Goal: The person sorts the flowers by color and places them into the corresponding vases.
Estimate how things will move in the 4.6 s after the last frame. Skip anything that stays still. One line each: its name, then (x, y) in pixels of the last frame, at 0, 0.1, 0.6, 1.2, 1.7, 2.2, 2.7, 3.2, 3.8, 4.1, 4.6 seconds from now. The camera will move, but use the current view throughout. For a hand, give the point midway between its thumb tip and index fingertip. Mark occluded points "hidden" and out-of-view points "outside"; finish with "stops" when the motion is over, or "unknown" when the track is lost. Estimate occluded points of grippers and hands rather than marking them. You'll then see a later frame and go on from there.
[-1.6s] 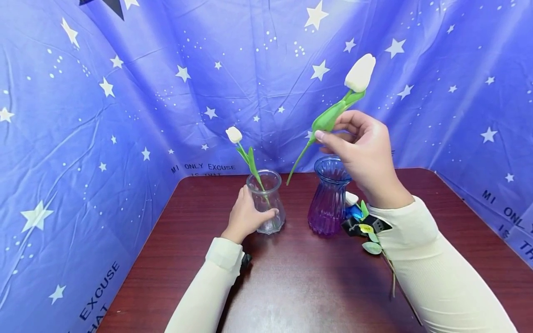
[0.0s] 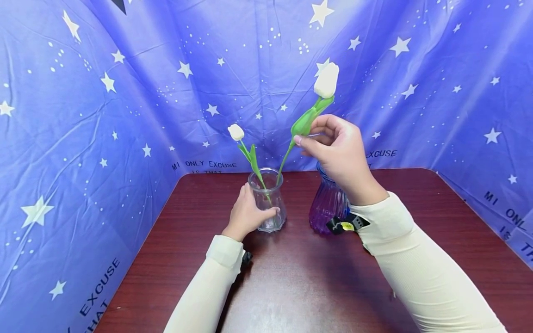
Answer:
white tulip: (302, 125) (301, 127) (292, 137) (284, 143) (277, 151) (272, 158) (271, 162) (271, 166) (268, 167) (268, 169) (264, 169)
right hand: (307, 135) (305, 136) (298, 144) (290, 149) (283, 156) (279, 162) (279, 166) (279, 170) (277, 173) stops

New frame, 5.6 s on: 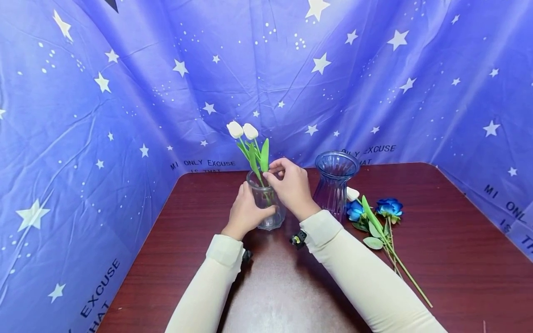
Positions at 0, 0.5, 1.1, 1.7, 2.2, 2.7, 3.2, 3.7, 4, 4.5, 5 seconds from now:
right hand: (273, 171) (275, 170) (278, 178) (287, 188) (301, 195) (306, 206) (315, 214) (332, 208) (344, 204) (363, 203) (373, 204)

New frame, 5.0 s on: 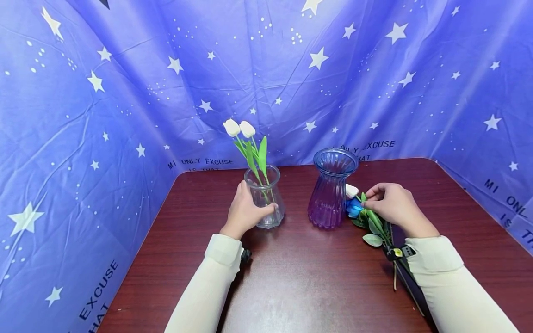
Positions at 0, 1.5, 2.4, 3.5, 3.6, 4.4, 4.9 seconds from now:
white tulip: (374, 219) (378, 219) (380, 217) (387, 205) (387, 204) (389, 202) (390, 200)
right hand: (372, 202) (384, 213) (382, 209) (387, 186) (388, 185) (392, 180) (395, 178)

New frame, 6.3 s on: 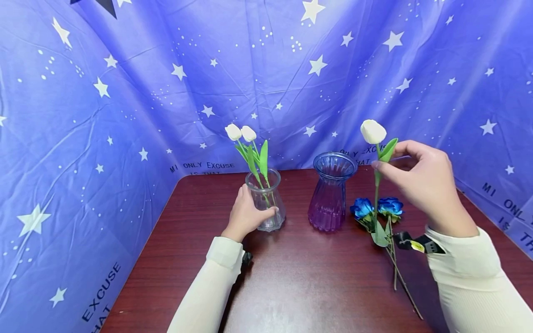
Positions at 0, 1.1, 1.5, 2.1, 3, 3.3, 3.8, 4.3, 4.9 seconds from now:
white tulip: (377, 179) (348, 157) (342, 147) (329, 133) (306, 123) (301, 119) (289, 118) (277, 129) (272, 139)
right hand: (388, 161) (362, 139) (356, 132) (345, 118) (321, 106) (316, 103) (305, 101) (290, 114) (283, 128)

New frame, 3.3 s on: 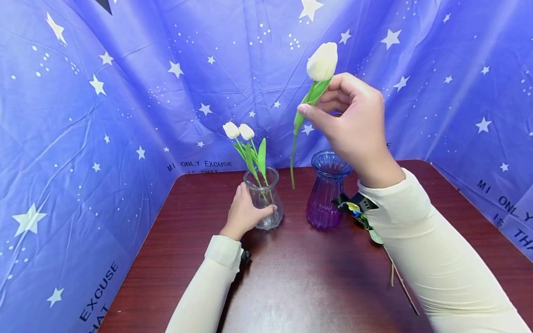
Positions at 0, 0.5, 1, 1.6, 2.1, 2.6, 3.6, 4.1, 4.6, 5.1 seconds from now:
white tulip: (300, 117) (288, 116) (276, 127) (271, 138) (266, 148) (263, 159) (262, 172) (263, 177) (255, 179) (255, 180)
right hand: (315, 102) (304, 99) (289, 112) (282, 126) (277, 136) (272, 147) (270, 164) (269, 169) (267, 175) (271, 177)

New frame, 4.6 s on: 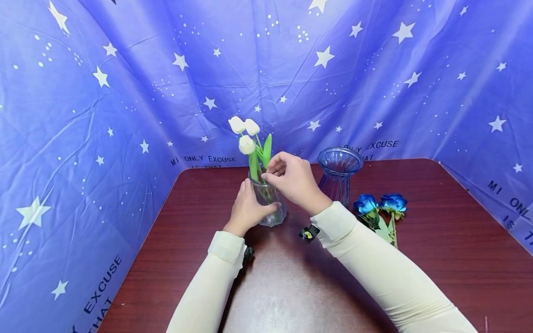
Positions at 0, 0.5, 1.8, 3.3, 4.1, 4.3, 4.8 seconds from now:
blue rose: (385, 231) (385, 231) (385, 231) (385, 231) (399, 239) stops
left hand: (275, 191) (275, 192) (268, 184) (343, 187) stops
right hand: (273, 172) (277, 175) (315, 203) (409, 214) (396, 231) stops

